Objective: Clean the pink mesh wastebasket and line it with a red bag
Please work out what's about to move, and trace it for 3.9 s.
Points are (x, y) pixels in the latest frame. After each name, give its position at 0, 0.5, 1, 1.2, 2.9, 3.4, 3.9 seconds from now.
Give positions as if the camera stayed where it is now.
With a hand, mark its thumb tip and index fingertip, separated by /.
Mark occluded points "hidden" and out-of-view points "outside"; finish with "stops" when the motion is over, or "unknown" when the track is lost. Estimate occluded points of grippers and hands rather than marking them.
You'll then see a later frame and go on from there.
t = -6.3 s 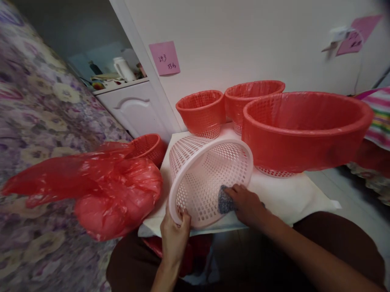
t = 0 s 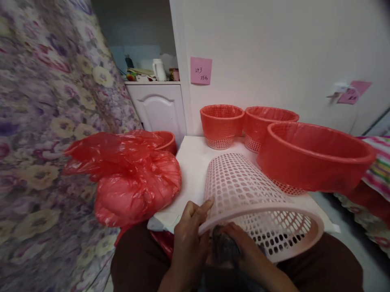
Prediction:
pink mesh wastebasket: (253, 203) (236, 196) (238, 197) (239, 197) (247, 191) (240, 195) (245, 195)
gray cleaning cloth: (225, 247) (226, 251) (226, 255) (226, 256) (235, 253) (249, 237) (261, 224)
left hand: (202, 221)/(214, 201) (200, 222)/(217, 196) (202, 218)/(217, 194) (201, 222)/(216, 195) (211, 225)/(226, 199) (215, 227)/(229, 198) (218, 226)/(227, 197)

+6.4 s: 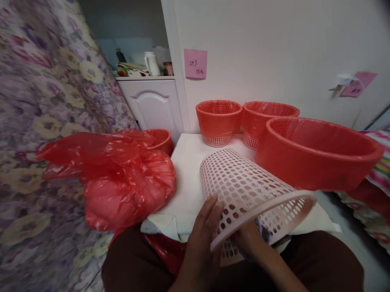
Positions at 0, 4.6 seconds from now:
pink mesh wastebasket: (249, 201) (235, 194)
gray cleaning cloth: (263, 232) (275, 260)
left hand: (218, 237)/(222, 207) (215, 213)/(202, 192)
right hand: (232, 233)/(222, 218) (275, 234)/(258, 228)

